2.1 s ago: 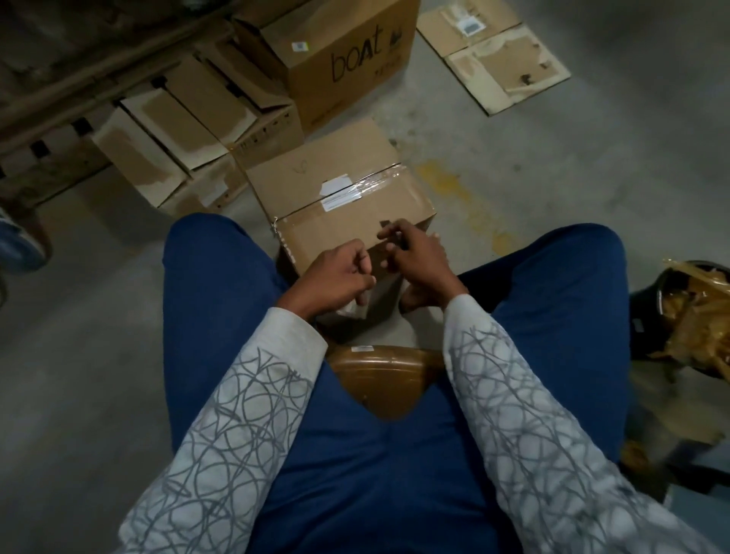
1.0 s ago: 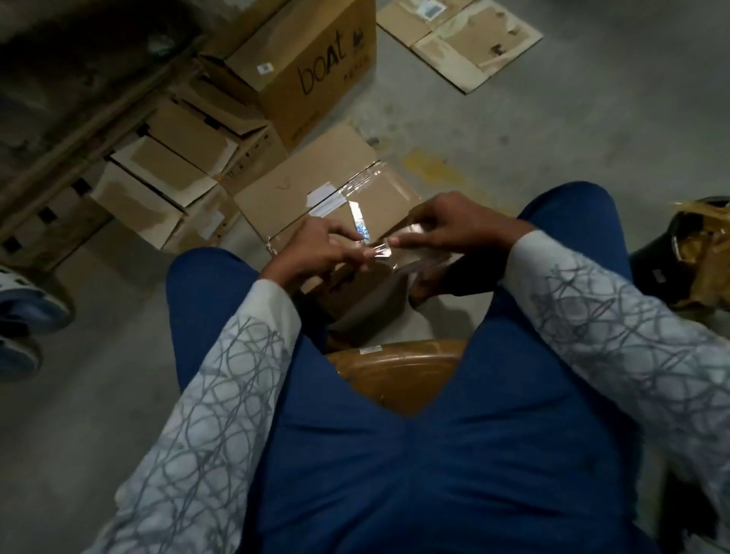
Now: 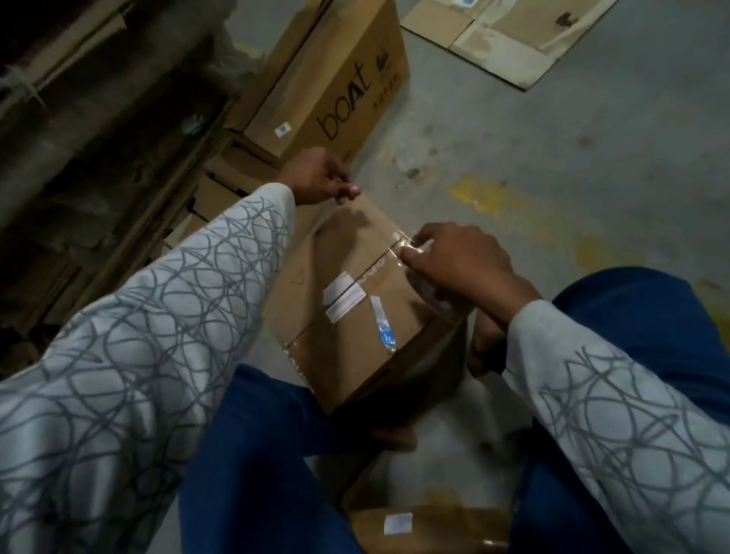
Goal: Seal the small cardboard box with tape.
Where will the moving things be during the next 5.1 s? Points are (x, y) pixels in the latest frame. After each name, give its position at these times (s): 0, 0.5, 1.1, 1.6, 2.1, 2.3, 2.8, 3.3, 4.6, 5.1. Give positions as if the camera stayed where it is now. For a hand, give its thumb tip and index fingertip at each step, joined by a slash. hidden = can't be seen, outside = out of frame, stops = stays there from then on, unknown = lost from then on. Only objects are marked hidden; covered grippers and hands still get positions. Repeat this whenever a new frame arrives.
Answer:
roll of clear tape: (439, 292) hidden hidden hidden hidden hidden hidden hidden hidden (485, 331)
left hand: (358, 191)/(352, 194) (358, 189)/(353, 189) (365, 194)/(357, 195) (354, 186)/(356, 201) (356, 190)/(369, 200) (355, 189)/(368, 199) (354, 189)/(368, 201) (353, 189)/(365, 200) (425, 317)/(436, 297) (351, 381)/(361, 368)
right hand: (402, 245)/(417, 239) (394, 225)/(390, 211) (394, 228)/(395, 216) (390, 229)/(396, 217) (386, 235)/(399, 214) (418, 243)/(431, 223) (438, 268)/(436, 253) (440, 280)/(448, 259) (450, 283)/(470, 266) (369, 359)/(394, 338)

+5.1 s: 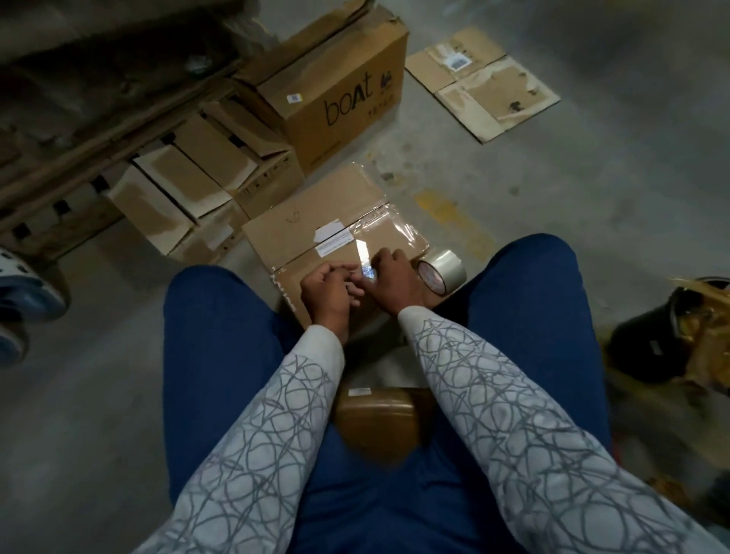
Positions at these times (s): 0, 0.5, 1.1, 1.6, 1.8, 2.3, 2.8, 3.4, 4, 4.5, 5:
roll of clear tape: (441, 272) (441, 272) (448, 276) (438, 296) (444, 293) (445, 304) (429, 302) (418, 324) (344, 327) (338, 298) (314, 296)
blue-handled cutter blade: (365, 260) (382, 253) (477, 237) (450, 243) (442, 252) (441, 263) (431, 232) (428, 245) (384, 203) (361, 215) (361, 215)
left hand: (346, 280)/(358, 269) (391, 306)/(401, 307) (448, 256)/(405, 281) (437, 273)/(434, 277) (443, 269)/(438, 276) (443, 279)/(440, 292) (433, 273)/(432, 286) (419, 304)/(418, 301) (334, 294)/(333, 292) (322, 272)/(319, 273) (290, 259)/(287, 262)
right hand: (356, 276)/(376, 267) (389, 268)/(391, 256) (482, 238)/(481, 249) (455, 243)/(451, 238) (454, 251)/(449, 246) (450, 261)/(447, 257) (438, 236)/(432, 238) (431, 250)/(427, 255) (380, 206)/(391, 221) (330, 295)/(332, 302) (302, 292)/(315, 302)

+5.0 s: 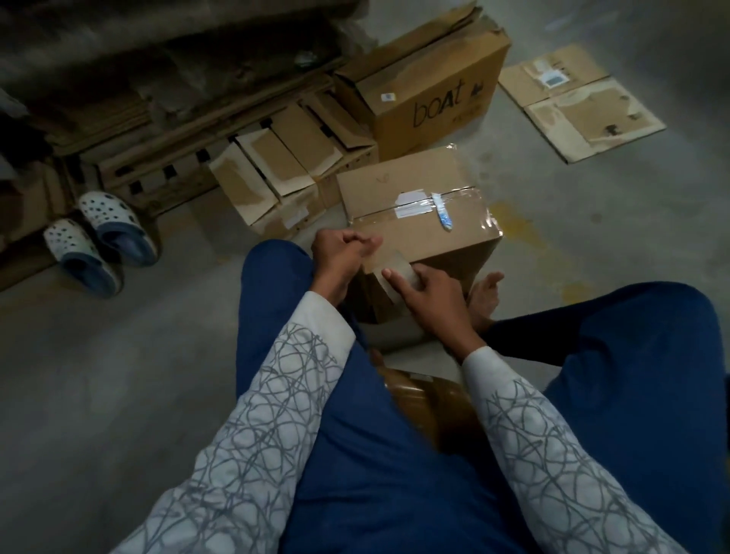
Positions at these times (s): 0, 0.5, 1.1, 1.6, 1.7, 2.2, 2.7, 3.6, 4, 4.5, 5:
roll of clear tape: (395, 278) (379, 321) (364, 274) (360, 273) (360, 272) (362, 280) (370, 302) (379, 308) (382, 315) (377, 315) (387, 324)
left hand: (377, 240)/(375, 241) (337, 190)/(333, 191) (341, 164)/(337, 166) (334, 172)/(326, 171) (328, 156)/(325, 156) (351, 175)/(352, 176) (349, 178)/(352, 179) (373, 220)/(355, 202) (369, 266)/(362, 249) (373, 286)/(372, 288) (389, 295)/(372, 313)
right hand: (387, 270)/(394, 283) (372, 290)/(392, 298) (362, 240)/(362, 256) (358, 238)/(359, 252) (359, 238)/(360, 253) (355, 234)/(363, 254) (368, 257)/(380, 275) (364, 275)/(379, 289) (364, 274)/(384, 287) (382, 283)/(376, 292) (442, 228)/(460, 227)

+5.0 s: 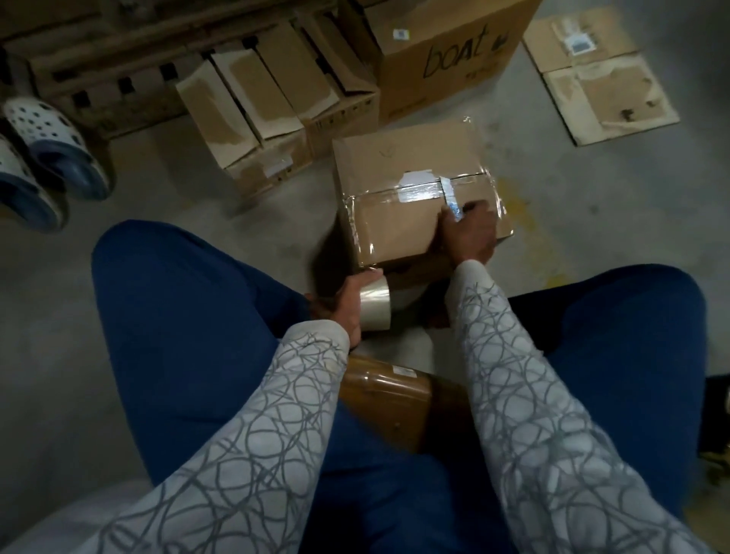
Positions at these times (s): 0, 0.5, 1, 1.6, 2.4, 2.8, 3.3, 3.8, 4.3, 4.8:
roll of clear tape: (372, 303) (379, 310) (379, 314) (381, 313) (379, 312) (368, 305) (343, 303) stops
blue-handled cutter blade: (451, 199) (408, 223) (385, 274) (409, 245) (376, 246) (359, 236) (357, 262) (352, 262) (349, 263) (390, 244)
left hand: (378, 273)/(355, 287) (373, 272)/(369, 285) (373, 278)/(365, 298) (381, 283)/(379, 304) (381, 284)/(381, 305) (353, 273)/(361, 280) (340, 275)/(348, 277) (343, 272)/(348, 276) (340, 275)/(345, 273) (349, 273)/(351, 277)
right hand: (447, 207)/(467, 208) (412, 231)/(407, 222) (404, 283)/(395, 273) (418, 252)/(418, 260) (380, 250)/(377, 263) (359, 244)/(359, 256) (366, 265)/(359, 256) (366, 267)/(361, 267) (361, 267)/(358, 262) (401, 260)/(394, 255)

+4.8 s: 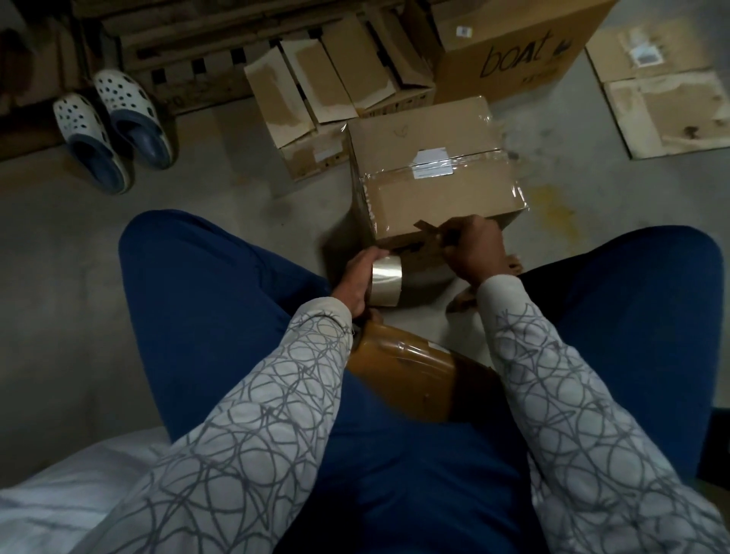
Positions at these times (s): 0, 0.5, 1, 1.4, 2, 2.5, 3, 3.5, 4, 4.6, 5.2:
small brown cardboard box: (433, 177) (433, 177) (433, 177) (433, 177) (433, 177) (433, 177) (433, 177) (433, 177) (441, 172) (438, 176) (449, 182)
roll of clear tape: (384, 281) (424, 271) (443, 279) (436, 279) (434, 280) (396, 257) (353, 236) (351, 218) (353, 240) (355, 263) (360, 256)
blue-handled cutter blade: (432, 230) (466, 243) (465, 263) (479, 262) (474, 258) (506, 260) (496, 205) (561, 174) hidden hidden hidden
left hand: (392, 251)/(391, 258) (426, 242)/(431, 239) (438, 252)/(449, 244) (433, 248)/(445, 245) (426, 250)/(430, 243) (396, 230)/(405, 220) (353, 197)/(350, 197) (335, 195)/(329, 181) (367, 202)/(365, 221) (373, 231)/(366, 212) (368, 195)/(373, 213)
right hand: (445, 242)/(438, 237) (461, 252)/(450, 254) (452, 274)/(464, 261) (458, 253)/(467, 255) (442, 254)/(464, 248) (480, 248)/(483, 258) (482, 211)/(485, 216) (581, 189)/(598, 195) (504, 198)/(529, 189) (501, 216)/(521, 201) (491, 221)/(506, 225)

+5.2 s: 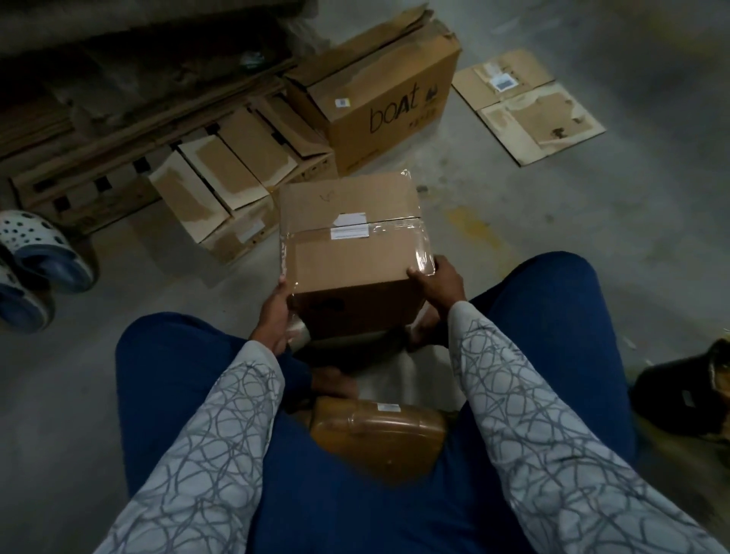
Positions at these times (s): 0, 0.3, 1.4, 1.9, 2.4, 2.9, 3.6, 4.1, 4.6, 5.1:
small brown cardboard box: (355, 244) (342, 183) (357, 264) (346, 243) (346, 248) (332, 254) (342, 244) (343, 251) (340, 252) (341, 241)
roll of clear tape: (295, 332) (287, 296) (223, 279) (256, 282) hidden hidden hidden (250, 291) (269, 317) hidden
left hand: (285, 275)/(298, 286) (276, 281)/(277, 263) (247, 259)/(258, 264) (283, 267)/(275, 249) (308, 275)/(287, 277) (252, 271)/(259, 286) (288, 311)/(276, 288) (265, 287)/(262, 277) (345, 329)/(322, 298) (335, 298)/(320, 291)
right hand: (405, 266)/(422, 263) (421, 251)/(437, 227) (462, 218)/(427, 232) (430, 253)/(419, 256) (383, 287)/(390, 290) (333, 291)/(341, 272) (395, 264)/(424, 239) (411, 291)/(419, 286) (388, 335)/(389, 285) (366, 290)/(372, 270)

